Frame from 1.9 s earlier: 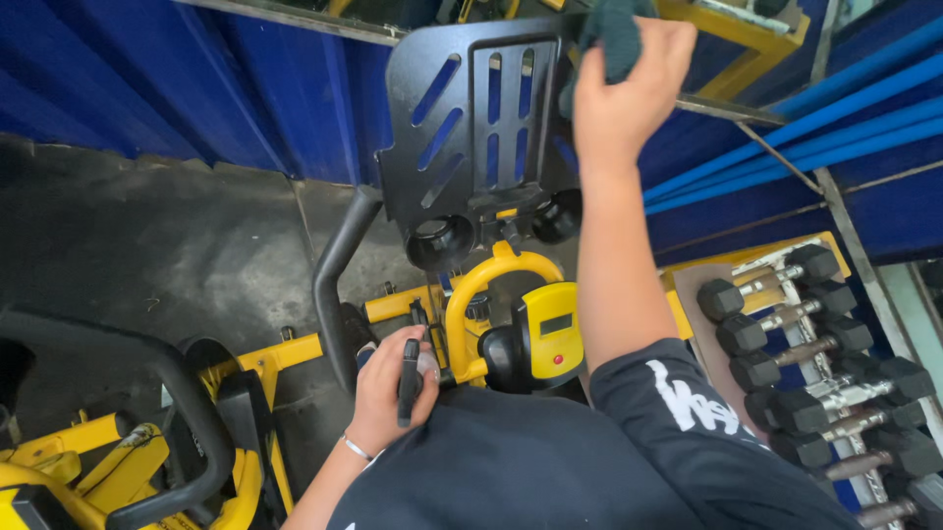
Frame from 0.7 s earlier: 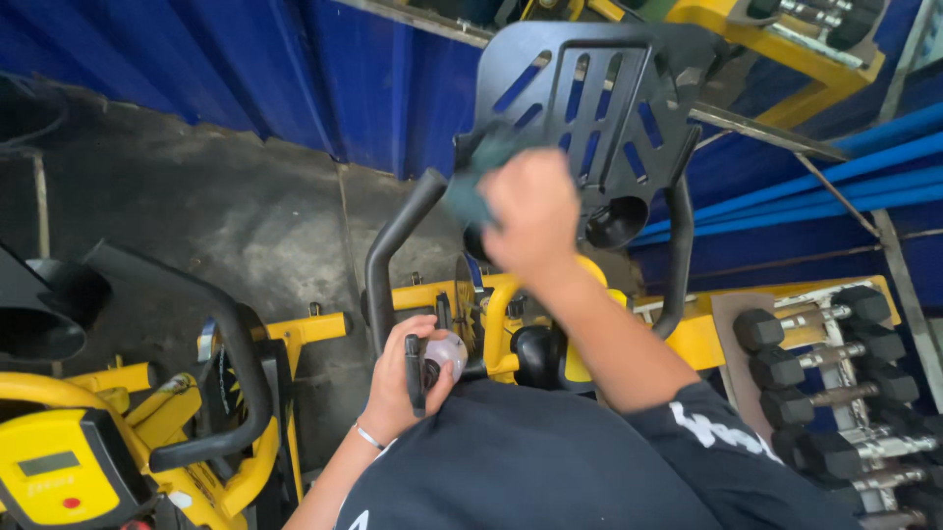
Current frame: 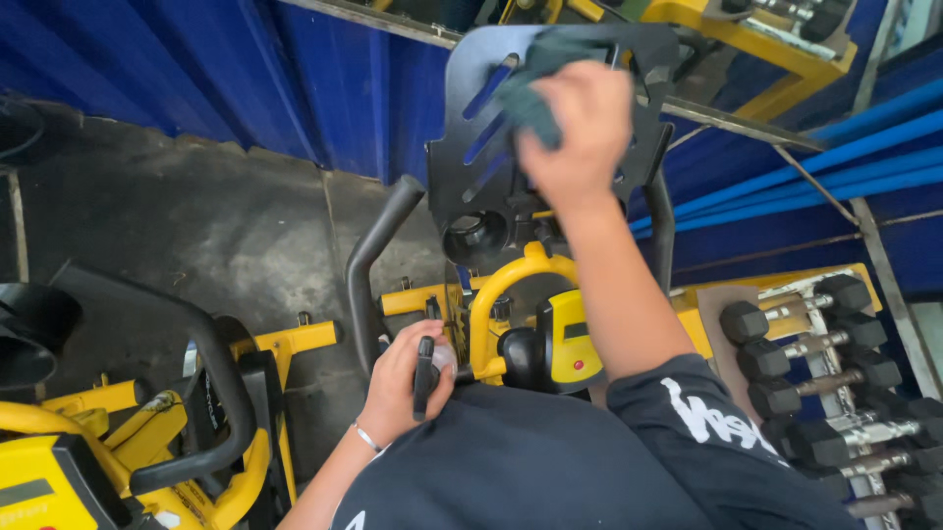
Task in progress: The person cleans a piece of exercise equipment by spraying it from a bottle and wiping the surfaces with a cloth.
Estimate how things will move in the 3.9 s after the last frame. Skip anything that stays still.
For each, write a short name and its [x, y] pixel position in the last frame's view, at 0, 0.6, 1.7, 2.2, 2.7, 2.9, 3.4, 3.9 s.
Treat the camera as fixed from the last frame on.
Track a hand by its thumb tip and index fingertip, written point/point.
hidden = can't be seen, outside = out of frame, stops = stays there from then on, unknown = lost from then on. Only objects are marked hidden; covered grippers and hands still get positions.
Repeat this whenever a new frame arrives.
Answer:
dark green cloth: [536, 85] [632, 50] [665, 33] [625, 152] [627, 121] [625, 190] [616, 96] [618, 142]
clear spray bottle with black trigger: [430, 368] [419, 361] [424, 357] [434, 351] [428, 354] [433, 348] [430, 354] [437, 355]
left hand: [448, 365]/[441, 337] [435, 357]/[428, 322] [437, 353]/[432, 317] [448, 346]/[446, 314] [440, 347]/[436, 314] [446, 340]/[444, 310] [442, 347]/[438, 314] [448, 347]/[447, 317]
right hand: [532, 103]/[534, 83] [625, 76]/[627, 65] [653, 20]/outside [619, 156]/[620, 160] [625, 133]/[630, 133] [619, 200]/[617, 190] [606, 112]/[624, 101] [619, 140]/[616, 148]

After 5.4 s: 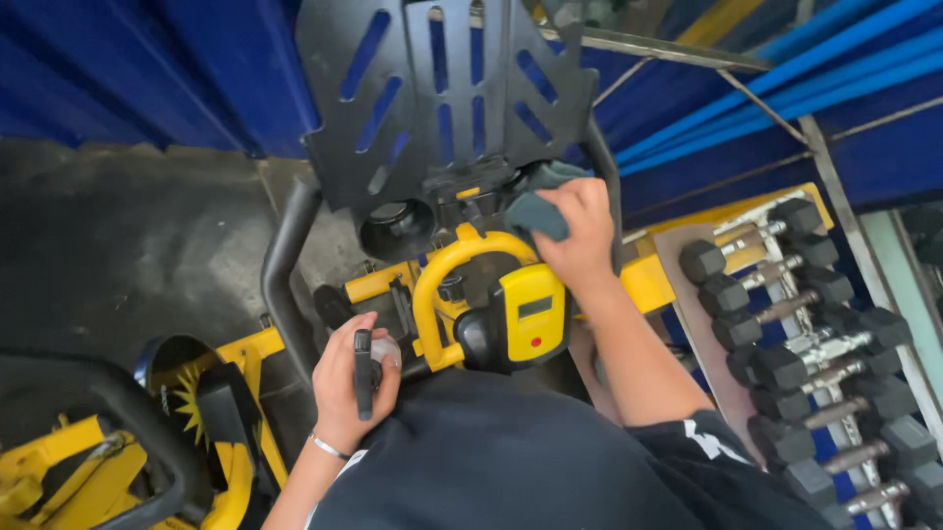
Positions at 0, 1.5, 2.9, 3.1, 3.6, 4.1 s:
dark green cloth: [541, 202] [530, 358] [464, 254] [451, 270] [586, 224] [587, 112]
clear spray bottle with black trigger: [371, 368] [387, 388] [382, 377] [384, 378] [379, 377] [371, 375]
left hand: [385, 354]/[376, 325] [402, 372]/[391, 345] [396, 357]/[391, 330] [396, 359]/[392, 332] [389, 365]/[382, 335] [383, 364]/[374, 335]
right hand: [540, 217]/[538, 193] [519, 378]/[523, 358] [498, 323]/[470, 253] [475, 318]/[452, 245] [591, 245]/[606, 211] [601, 110]/[625, 84]

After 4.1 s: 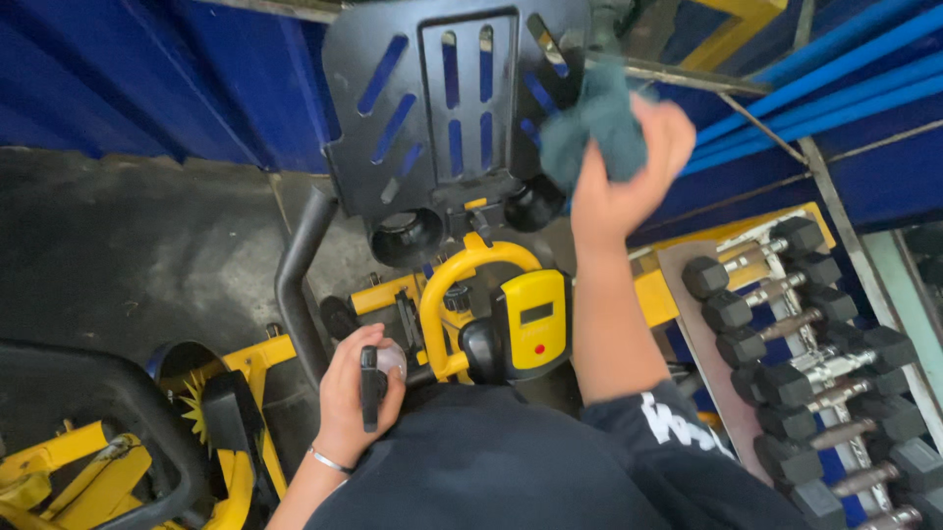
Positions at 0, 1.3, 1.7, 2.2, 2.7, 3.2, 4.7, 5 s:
dark green cloth: [594, 130] [493, 99] [491, 131] [475, 180] [416, 142] outside [395, 5] [542, 17]
right hand: [607, 129]/[630, 105] [510, 110]/[511, 88] [504, 160]/[508, 102] [485, 194]/[514, 183] [433, 167]/[431, 115] outside outside [565, 46]/outside

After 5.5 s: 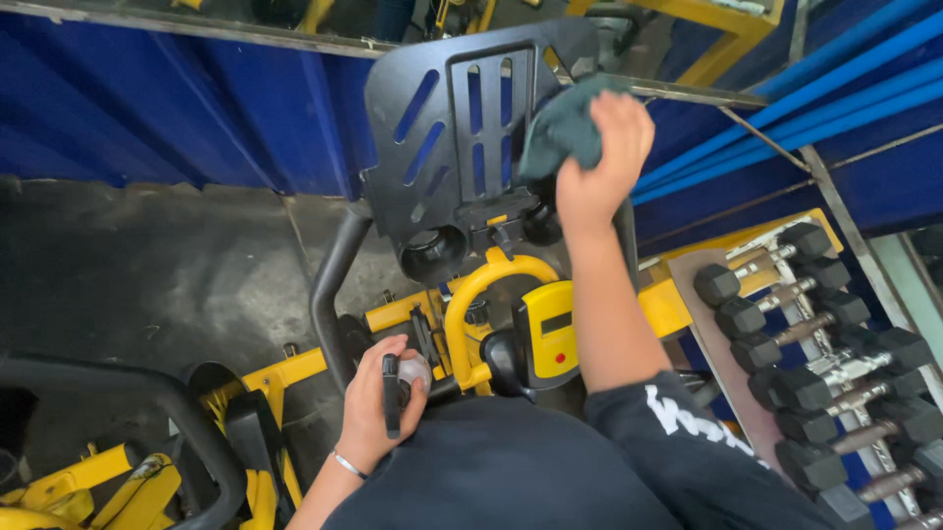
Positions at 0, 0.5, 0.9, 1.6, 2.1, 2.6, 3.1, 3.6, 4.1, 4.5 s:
dark green cloth: [567, 130] [566, 157] [565, 147] [562, 163] [563, 163] [559, 184] [557, 164] [559, 135] [419, 98] [403, 159]
right hand: [589, 152]/[590, 108] [570, 196]/[579, 150] [582, 160]/[583, 126] [578, 188]/[587, 141] [583, 192]/[592, 135] [570, 203]/[582, 158] [574, 185]/[595, 136] [584, 134]/[598, 85] [406, 160]/[389, 84] [441, 170]/[378, 126]

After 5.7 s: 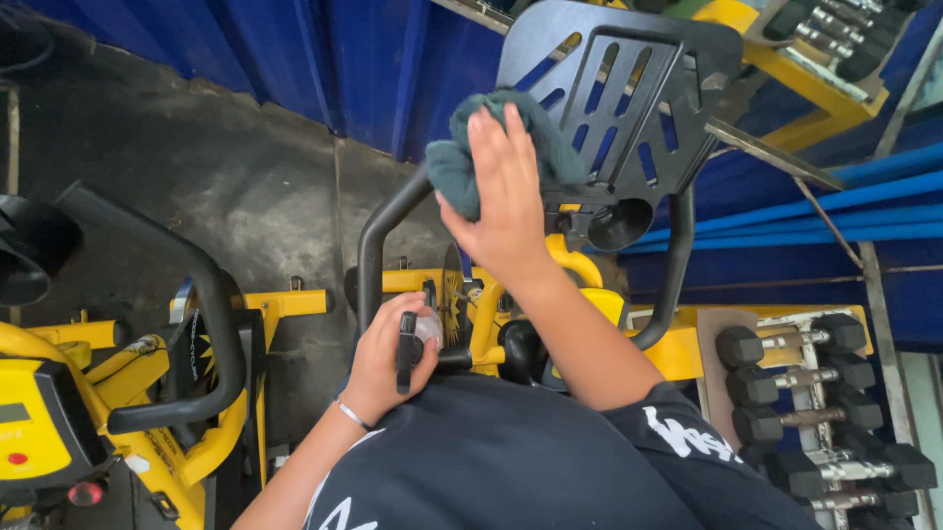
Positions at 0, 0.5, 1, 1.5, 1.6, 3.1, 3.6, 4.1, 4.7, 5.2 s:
dark green cloth: [479, 150] [518, 106] [524, 91] [529, 74] [538, 47] [685, 282] [670, 327] [650, 315] [643, 320] [673, 206]
clear spray bottle with black trigger: [414, 344] [419, 347] [431, 345] [426, 348] [420, 349] [577, 327] [591, 330] [618, 344] [564, 319] [545, 319]
left hand: [432, 339]/[426, 311] [434, 340]/[433, 313] [444, 338]/[447, 304] [437, 339]/[443, 308] [436, 338]/[439, 309] [582, 339]/[599, 305] [580, 347]/[592, 317] [624, 364]/[606, 339] [581, 327]/[600, 308] [560, 325]/[568, 305]
right hand: [446, 189]/[472, 126] [445, 167]/[433, 128] unknown

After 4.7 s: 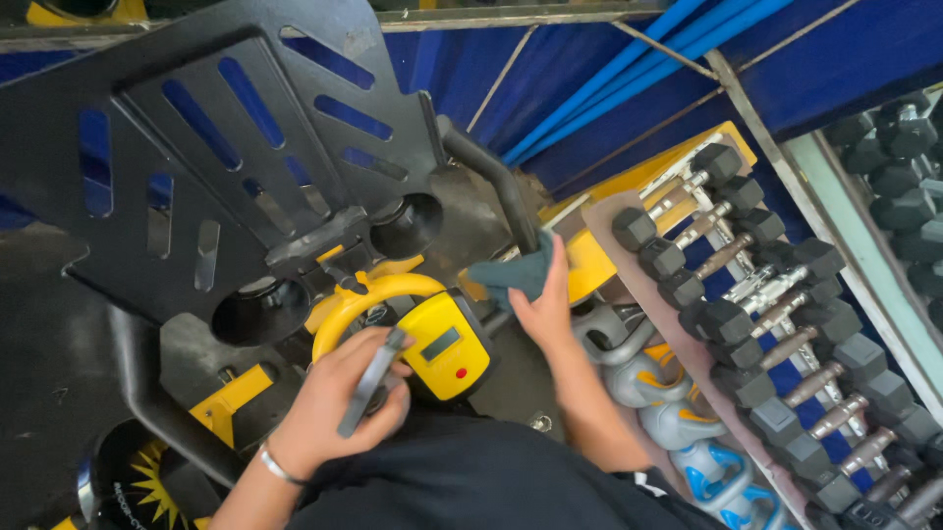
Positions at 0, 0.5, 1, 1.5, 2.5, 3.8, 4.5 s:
dark green cloth: [516, 274] [473, 153] [455, 167] [499, 228] [489, 206] [456, 177] [517, 284]
clear spray bottle with black trigger: [376, 386] [362, 392] [356, 394] [355, 389] [353, 399] [348, 398] [346, 408]
left hand: [400, 382]/[413, 347] [378, 391]/[386, 354] [373, 389]/[379, 350] [373, 387]/[376, 348] [368, 394]/[370, 357] [365, 398]/[370, 359] [362, 403]/[365, 362]
right hand: [514, 287]/[556, 238] [470, 182]/[495, 109] [414, 139]/[404, 132] [500, 220]/[512, 201] [483, 199]/[474, 178] [430, 165]/[410, 128] [517, 279]/[525, 260]

